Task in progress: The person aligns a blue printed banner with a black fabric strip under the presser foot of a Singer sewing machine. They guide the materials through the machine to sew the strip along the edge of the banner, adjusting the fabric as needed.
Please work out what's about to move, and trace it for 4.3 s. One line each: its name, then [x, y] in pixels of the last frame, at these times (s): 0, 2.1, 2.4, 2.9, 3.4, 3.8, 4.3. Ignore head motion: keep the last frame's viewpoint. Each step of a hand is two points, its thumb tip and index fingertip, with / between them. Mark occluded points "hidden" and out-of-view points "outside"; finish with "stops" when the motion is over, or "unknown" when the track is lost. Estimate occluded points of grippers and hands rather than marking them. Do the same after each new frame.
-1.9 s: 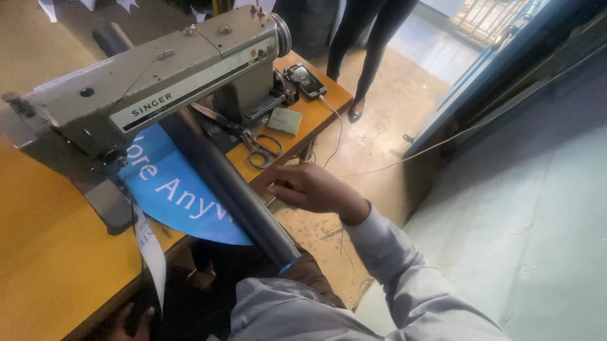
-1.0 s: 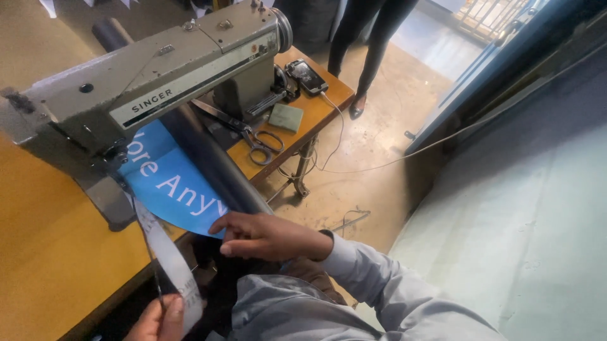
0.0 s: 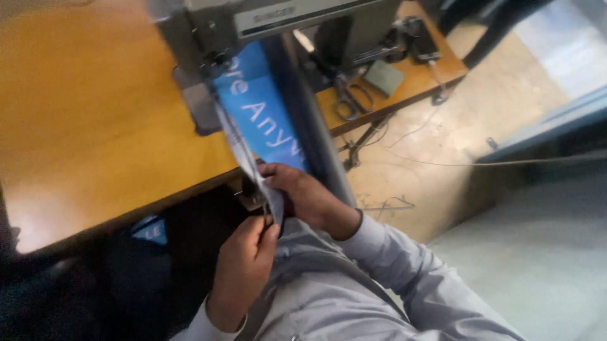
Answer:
long black fabric strip with white underside: [264, 188] [297, 198] [300, 196] [286, 185] [277, 175] [277, 171] [260, 173]
left hand: [276, 229]/[275, 231] outside/[24, 303] [149, 318]/[144, 279] [231, 130]/[232, 100] [233, 117]/[232, 123] [235, 132]/[236, 123] [226, 130]/[231, 118]
right hand: [266, 183]/[254, 173] [292, 164]/[278, 140] [283, 168]/[271, 147] [267, 172]/[254, 148] [278, 174]/[258, 158] [280, 170]/[263, 154] [292, 174]/[281, 153]

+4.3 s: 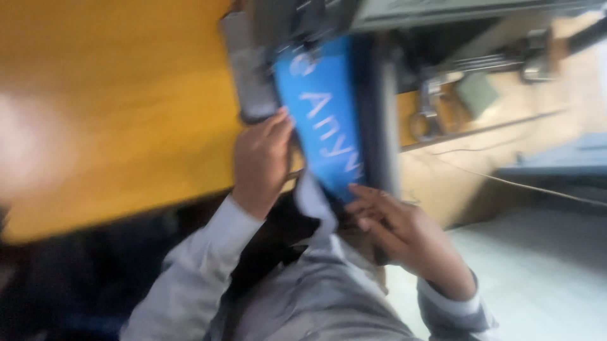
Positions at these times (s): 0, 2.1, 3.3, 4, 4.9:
blue printed banner with rolled black backing: [332, 112] [465, 101] [340, 83] [322, 85] [321, 75]
long black fabric strip with white underside: [309, 189] [294, 166] [301, 161] [300, 175] [298, 167]
left hand: [284, 133]/[292, 120] [287, 135]/[288, 124] [293, 133]/[293, 122] [292, 132]/[287, 121] [281, 103]/[281, 99]
right hand: [362, 222]/[351, 187] [466, 284]/[510, 321] [312, 152]/[301, 122] [307, 146]/[289, 118] [292, 118]/[277, 88]

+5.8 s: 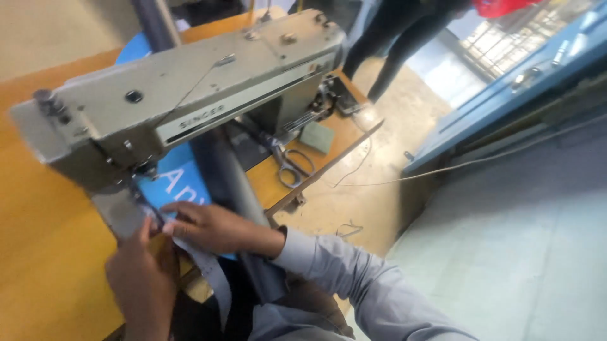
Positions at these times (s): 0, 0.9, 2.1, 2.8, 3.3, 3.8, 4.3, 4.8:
blue printed banner with rolled black backing: [190, 172] [198, 179] [198, 179] [198, 179] [198, 174] [208, 184] [205, 181] [201, 180]
long black fabric strip with white underside: [204, 263] [226, 268] [212, 273] [203, 263] [210, 269] [204, 266] stops
right hand: [169, 227]/[162, 209] [230, 285]/[203, 256] [236, 290]/[209, 270] [224, 285]/[203, 266] [192, 256]/[180, 245] [236, 235]/[239, 229] [218, 234]/[208, 223] [204, 247]/[180, 231]

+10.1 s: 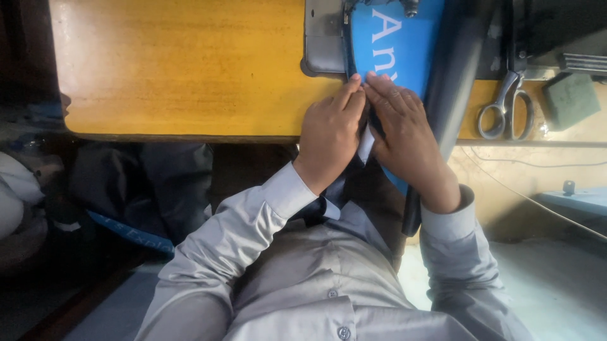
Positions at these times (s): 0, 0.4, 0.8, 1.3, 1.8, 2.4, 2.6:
blue printed banner with rolled black backing: [410, 40] [415, 38] [429, 41] stops
left hand: [357, 107]/[364, 94] [362, 109]/[370, 90] [369, 102]/[373, 91] [366, 104]/[363, 93] [366, 106]/[364, 93] stops

